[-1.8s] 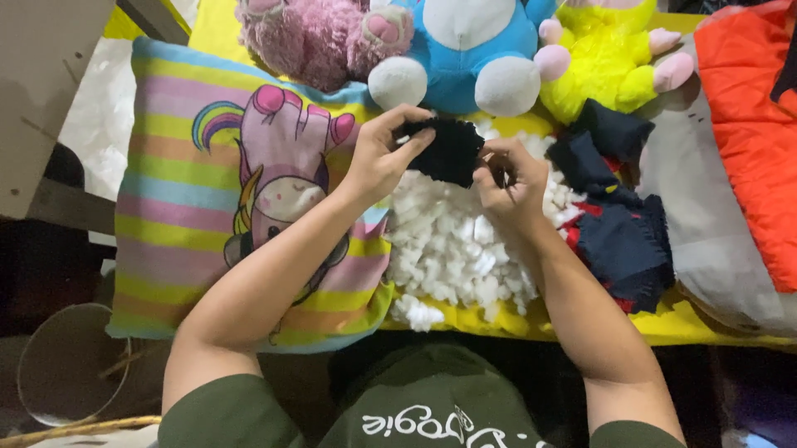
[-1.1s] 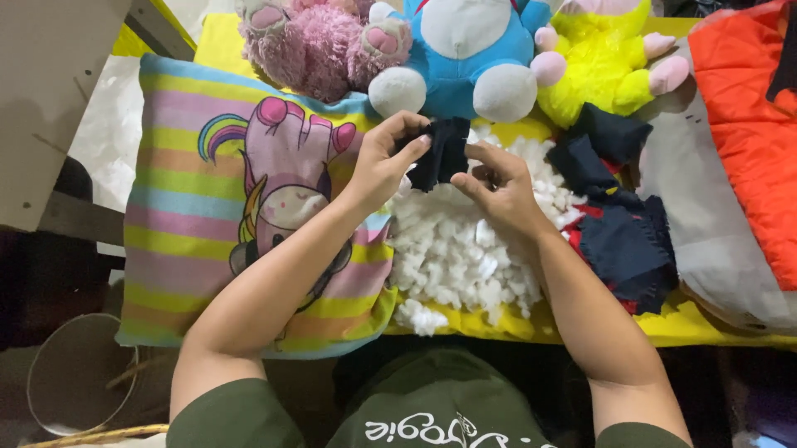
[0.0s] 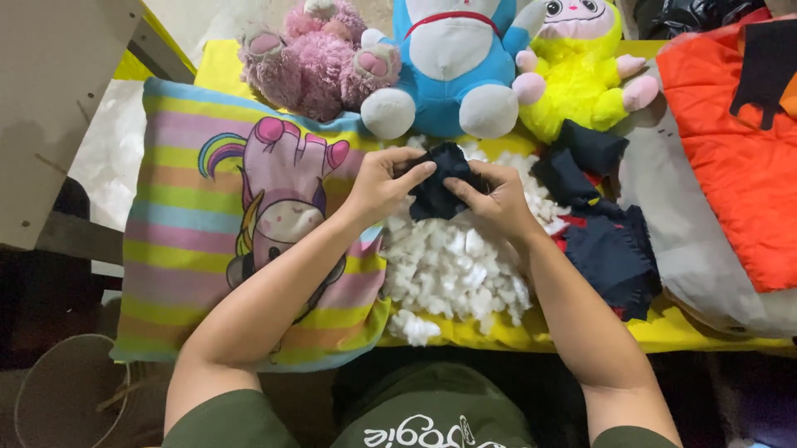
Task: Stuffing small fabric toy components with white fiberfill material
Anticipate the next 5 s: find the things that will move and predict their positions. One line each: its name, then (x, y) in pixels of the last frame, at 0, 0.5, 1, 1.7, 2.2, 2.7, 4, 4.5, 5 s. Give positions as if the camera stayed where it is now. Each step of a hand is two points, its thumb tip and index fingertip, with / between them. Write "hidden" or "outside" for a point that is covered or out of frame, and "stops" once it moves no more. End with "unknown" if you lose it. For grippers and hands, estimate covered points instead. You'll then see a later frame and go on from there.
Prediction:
dark navy fabric pouch with frayed edges: (440, 180) (440, 179) (437, 179) (441, 178) (442, 170) (438, 168) (429, 194) (451, 152) (445, 157)
left hand: (429, 164)/(434, 161) (427, 158)/(433, 162) (421, 150)/(434, 154) (425, 152)/(439, 154) (417, 151)/(427, 147) (421, 154)/(430, 134) (428, 165)/(437, 162) (426, 157)/(423, 140) (414, 151)/(418, 160)
right hand: (448, 182)/(449, 186) (440, 188)/(444, 191) (449, 189)/(448, 193) (451, 197)/(452, 201) (453, 196)/(451, 205) (452, 194)/(444, 193) (445, 219)/(440, 220) (456, 181)/(454, 199) (448, 184)/(452, 201)

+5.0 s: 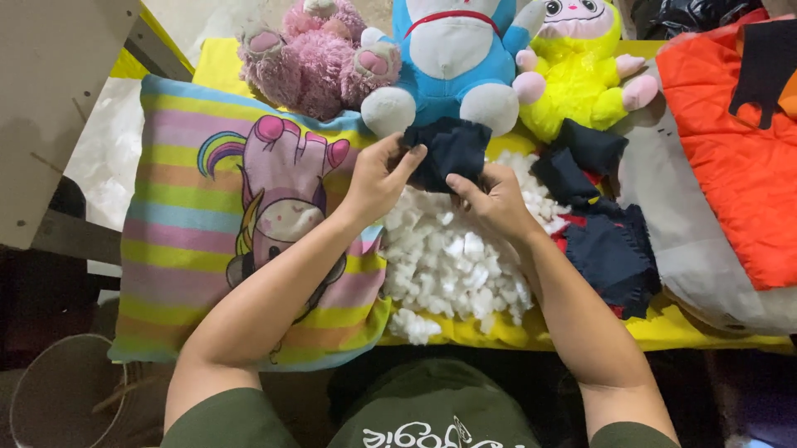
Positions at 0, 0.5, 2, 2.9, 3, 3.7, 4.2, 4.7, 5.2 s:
dark navy fabric pouch with frayed edges: (447, 153) (441, 149) (438, 147) (441, 145) (438, 140) (424, 144) (425, 155) (431, 167) (427, 163)
left hand: (417, 147)/(421, 156) (442, 177)/(425, 122) (441, 171)/(430, 176) (436, 159)/(432, 162) (425, 145)/(425, 158) (420, 142)/(414, 155) (408, 162)/(412, 135) (423, 169)/(424, 161) (415, 149)/(421, 154)
right hand: (450, 180)/(455, 197) (462, 183)/(459, 202) (467, 167)/(458, 179) (462, 165)/(463, 166) (469, 158)/(466, 159) stops

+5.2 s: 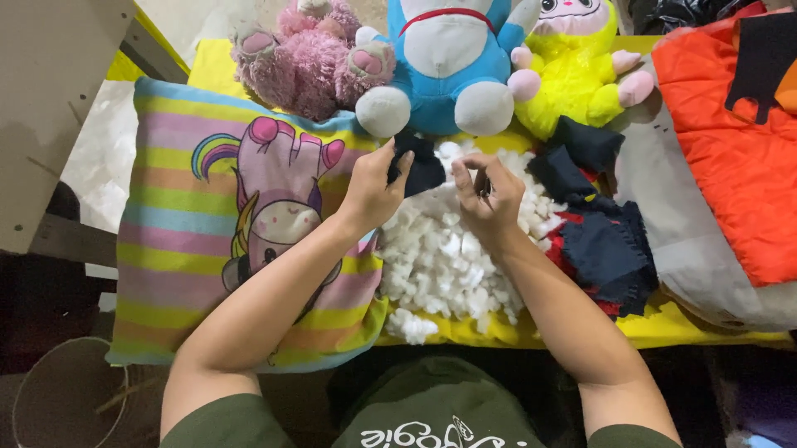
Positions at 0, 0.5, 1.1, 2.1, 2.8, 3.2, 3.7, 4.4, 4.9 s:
dark navy fabric pouch with frayed edges: (418, 165) (424, 179) (423, 179) (424, 183) (428, 184) (429, 184) (429, 186) (486, 198) (594, 217)
flat navy fabric piece: (605, 250) (605, 250) (605, 250) (605, 250) (605, 250) (605, 250) (605, 250) (605, 250) (664, 211)
small dark thread snips: (482, 183) (476, 183) (518, 173) hidden hidden hidden hidden hidden hidden
left hand: (406, 152)/(412, 157) (419, 166)/(415, 177) (415, 165)/(417, 170) (415, 166)/(418, 177) (420, 171)/(424, 174) (422, 172)/(425, 172) (423, 180)/(426, 160) (475, 188)/(501, 178) (602, 206)/(622, 195)
right hand: (456, 161)/(460, 163) (458, 185)/(456, 171) (497, 184)/(504, 181) (496, 206)/(486, 208) (501, 188)/(485, 125) (503, 207)/(478, 169) (587, 223)/(600, 169) (567, 243)/(573, 213) (616, 222)/(607, 232)

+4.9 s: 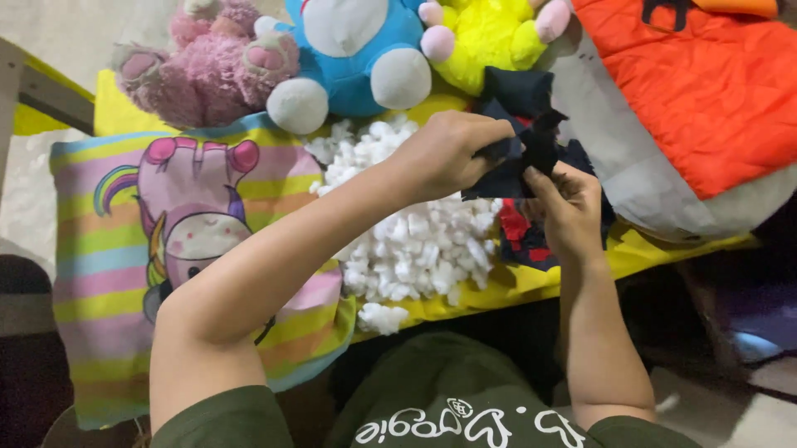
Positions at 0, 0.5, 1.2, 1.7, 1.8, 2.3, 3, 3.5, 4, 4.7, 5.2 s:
small stuffed navy fabric pouch: (498, 113) (498, 113) (498, 113) (498, 113) (498, 113) (498, 113) (498, 113) (498, 113) (490, 126) (352, 152) (357, 159)
flat navy fabric piece: (542, 147) (551, 187) (521, 189) stops
small clump of white fiberfill: (382, 319) (382, 319) (391, 316) (413, 272) (408, 234) hidden hidden hidden hidden hidden hidden
left hand: (501, 155)/(516, 139) (503, 173)/(511, 155) (378, 333)/(385, 309) (389, 290)/(397, 272) (385, 245)/(399, 212) (367, 186)/(358, 135) (393, 212)/(385, 156) (293, 162)/(317, 159) (315, 165)/(332, 198) (352, 174)/(329, 126) (332, 166)/(338, 146)
right hand: (532, 166)/(526, 178) (585, 199)/(595, 178) (444, 305)/(438, 282) (439, 273)/(446, 258) (429, 288)/(432, 259) (449, 266)/(449, 251) (417, 187)/(412, 153) (440, 190)/(437, 181) (501, 135)/(513, 123) (373, 158)/(362, 151) (364, 166)/(371, 120)

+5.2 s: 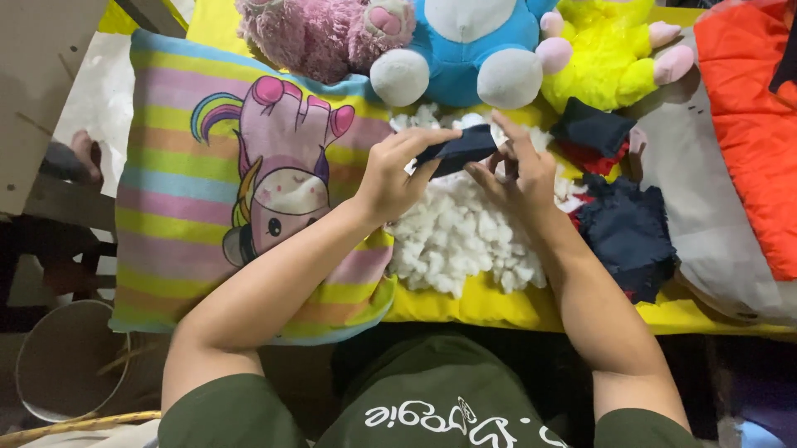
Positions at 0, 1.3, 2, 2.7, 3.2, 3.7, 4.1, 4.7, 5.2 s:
small stuffed navy fabric pouch: (458, 149) (463, 153) (487, 122) (511, 96) (465, 127) (445, 147) (472, 139) (507, 117) (484, 136)
left hand: (439, 150)/(458, 132) (464, 169)/(458, 144) (440, 141)/(445, 130) (450, 167)/(476, 149) (449, 140)/(456, 133) (468, 160)/(457, 136) (457, 150)/(446, 151) (427, 156)/(451, 119) (476, 177)/(447, 144)
right hand: (470, 159)/(494, 115) (494, 154)/(489, 135) (516, 119)/(505, 92) (526, 103)/(541, 84) (494, 126)/(495, 113) (472, 144)/(465, 146) (522, 134)/(505, 127) (558, 115)/(551, 105) (528, 132)/(522, 125)

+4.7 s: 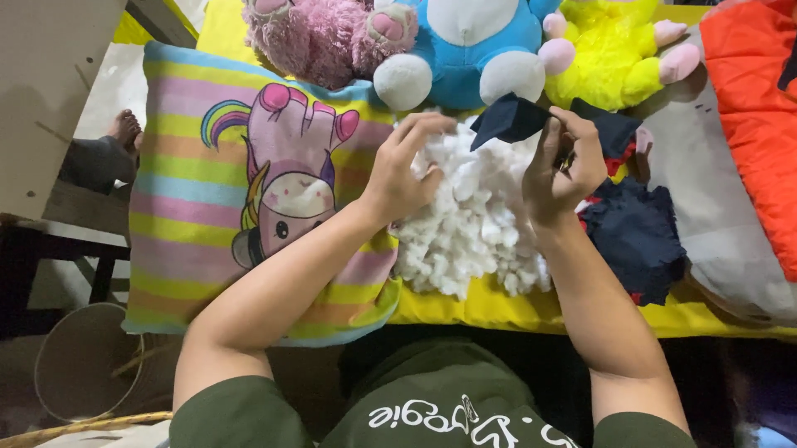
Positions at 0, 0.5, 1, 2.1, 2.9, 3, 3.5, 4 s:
small stuffed navy fabric pouch: (509, 121) (487, 140) (497, 130) (473, 150) (483, 153) (484, 160) (689, 102) (634, 240)
left hand: (430, 160)/(454, 123) (479, 180)/(450, 147) (483, 196)/(480, 189) (440, 144)/(440, 138) (462, 164)/(455, 123) (466, 163)/(466, 146) (475, 214)/(490, 163) (471, 211)/(482, 164)
right hand: (560, 119)/(553, 108) (530, 136)/(525, 129) (534, 131)/(535, 125) (481, 154)/(483, 176) (490, 164)/(491, 168) (487, 180)/(490, 170) (652, 127)/(644, 127) (647, 248)/(670, 255)

